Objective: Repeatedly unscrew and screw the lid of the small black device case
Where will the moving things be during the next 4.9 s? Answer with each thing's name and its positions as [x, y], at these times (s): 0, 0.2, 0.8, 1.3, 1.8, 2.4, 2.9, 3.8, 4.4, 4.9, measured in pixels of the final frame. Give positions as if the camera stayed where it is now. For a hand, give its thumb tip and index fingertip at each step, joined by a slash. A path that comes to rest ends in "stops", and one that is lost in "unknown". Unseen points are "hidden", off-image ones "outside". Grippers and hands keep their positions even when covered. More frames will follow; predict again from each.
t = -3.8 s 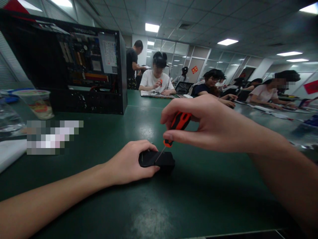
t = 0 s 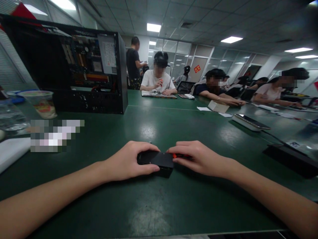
orange and black screwdriver: [175, 156] [176, 155] hidden hidden [180, 149] [172, 147] stops
small black device case with circuit board: [157, 165] [156, 165] [160, 166] [161, 167] [160, 168] [160, 168] [159, 166] [251, 121] [246, 134] [246, 134]
flat black case lid: [156, 158] [153, 156] [157, 158] [160, 160] [159, 152] [146, 148] [145, 151] [153, 155] [155, 143] [156, 151]
left hand: [158, 169]/[159, 155] [154, 166]/[155, 153] [157, 169]/[158, 154] [159, 173]/[160, 156] [158, 161]/[158, 149] [146, 144]/[144, 149] [141, 148]/[140, 150] [152, 152]/[153, 147] [146, 146]/[152, 139] [151, 152]/[157, 149]
right hand: [174, 161]/[165, 156] [176, 159]/[163, 155] [176, 159]/[163, 154] [173, 159]/[160, 156] [180, 152]/[172, 150] [176, 152]/[170, 149] [165, 177]/[159, 151] [248, 118]/[255, 119] [227, 114]/[227, 113] [158, 156]/[164, 156]

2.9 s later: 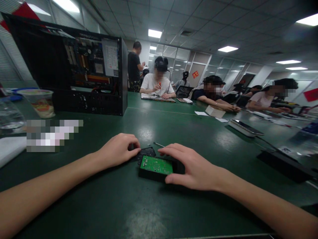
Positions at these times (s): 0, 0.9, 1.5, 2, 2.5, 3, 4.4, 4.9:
small black device case with circuit board: [158, 169] [246, 127] [241, 139] stops
flat black case lid: [144, 153] [152, 158] [155, 146] [156, 153] [240, 125] [243, 134] hidden [239, 130]
left hand: [140, 150]/[139, 152] [151, 154]/[152, 149] [146, 148]/[151, 141] [151, 154]/[156, 151] [148, 160]/[158, 157] [148, 162]/[157, 165] [147, 163]/[156, 169] [147, 165]/[155, 171]
right hand: [164, 180]/[158, 153] [244, 123]/[250, 125] [224, 120]/[224, 118] [158, 158]/[163, 158] [244, 126]/[246, 127] [241, 130]/[245, 130] unknown

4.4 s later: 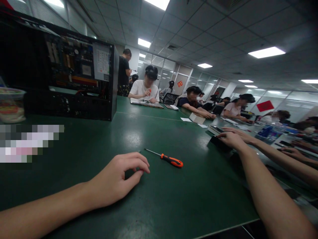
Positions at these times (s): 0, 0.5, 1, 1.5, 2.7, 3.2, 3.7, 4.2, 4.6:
small black device case with circuit board: [243, 164] [243, 164] [243, 164] [243, 164] [243, 164] [210, 157] [184, 151] [148, 166] [147, 167]
flat black case lid: [244, 159] [244, 159] [244, 159] [244, 159] [244, 159] [211, 153] [185, 147] [148, 162] [147, 162]
left hand: [141, 171]/[149, 177] [140, 173]/[149, 179] [141, 172]/[150, 178] [141, 174]/[150, 180] [141, 174]/[150, 179] [141, 174]/[149, 179] [147, 174]/[151, 156] [144, 167]/[149, 160] [145, 168]/[148, 158]

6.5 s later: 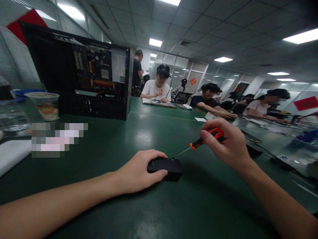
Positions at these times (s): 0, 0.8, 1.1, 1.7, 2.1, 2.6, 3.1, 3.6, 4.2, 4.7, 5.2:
orange and black screwdriver: [196, 144] [198, 146] [197, 143] [181, 137] [179, 134] [178, 135] [179, 134] [178, 135] [190, 145] [189, 143] [189, 154]
small black device case with circuit board: [165, 171] [165, 175] [165, 174] [166, 174] [166, 174] [166, 174] [166, 174] [167, 175] [168, 178] stops
flat black case lid: [165, 165] [164, 170] [165, 169] [165, 169] [166, 169] [165, 169] [166, 169] [166, 170] [167, 173] stops
left hand: [167, 174]/[170, 161] [168, 180]/[176, 165] [169, 179]/[176, 165] [169, 181]/[174, 163] [168, 183]/[174, 164] [168, 183]/[174, 164] [169, 183]/[174, 163] [169, 184]/[174, 164] [170, 188]/[176, 168] [168, 187]/[171, 172] [168, 187]/[172, 173]
right hand: [202, 132]/[204, 131] [203, 133]/[204, 131] [198, 130]/[198, 129] [162, 123]/[183, 122] [164, 118]/[182, 123] [165, 119]/[178, 126] [165, 117]/[181, 125] [165, 117]/[181, 126] [190, 144]/[179, 140] [183, 136]/[175, 126] [181, 147]/[174, 137]

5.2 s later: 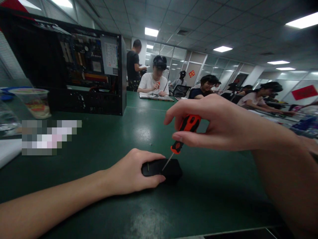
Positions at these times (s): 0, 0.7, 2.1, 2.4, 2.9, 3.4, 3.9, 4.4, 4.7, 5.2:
orange and black screwdriver: [177, 146] [177, 147] [210, 152] [203, 155] [206, 153] [194, 164] [194, 159] [186, 156] [181, 157] [177, 148]
small black device case with circuit board: [162, 171] [162, 171] [160, 174] [161, 174] [162, 174] [161, 172] [157, 166] [159, 166] [160, 168] [289, 160]
flat black case lid: [161, 167] [162, 167] [162, 170] [162, 170] [163, 170] [163, 168] [158, 160] [161, 160] [161, 160] [142, 145]
left hand: [164, 180]/[168, 166] [163, 181]/[168, 167] [173, 185]/[173, 168] [171, 185]/[173, 168] [171, 185]/[172, 167] [173, 183]/[173, 164] [163, 172]/[160, 158] [166, 170]/[163, 157] [165, 171]/[164, 156] [148, 137]/[141, 150]
right hand: [174, 139]/[167, 129] [171, 142]/[169, 135] [213, 154]/[214, 162] [210, 156]/[206, 166] [205, 163]/[203, 168] [188, 175]/[182, 173] [189, 167]/[187, 166] [181, 163]/[176, 161] [178, 165]/[170, 160] [177, 153]/[173, 149]

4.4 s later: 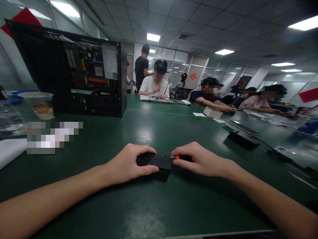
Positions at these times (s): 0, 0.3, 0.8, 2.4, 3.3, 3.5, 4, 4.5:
orange and black screwdriver: [179, 157] [175, 159] [173, 150] stops
small black device case with circuit board: [156, 167] [156, 170] [274, 164] stops
flat black case lid: [155, 161] [155, 161] [138, 146] [154, 158] [213, 134] [282, 143] [276, 158] [274, 157]
left hand: [158, 171]/[157, 158] [157, 171]/[158, 157] [143, 138]/[137, 151] [149, 156]/[153, 153] [147, 159]/[156, 149] [150, 164]/[159, 160] [150, 166]/[160, 165] [150, 167]/[160, 169]
right hand: [174, 164]/[171, 162] [171, 165]/[164, 161] [172, 154]/[169, 151] unknown

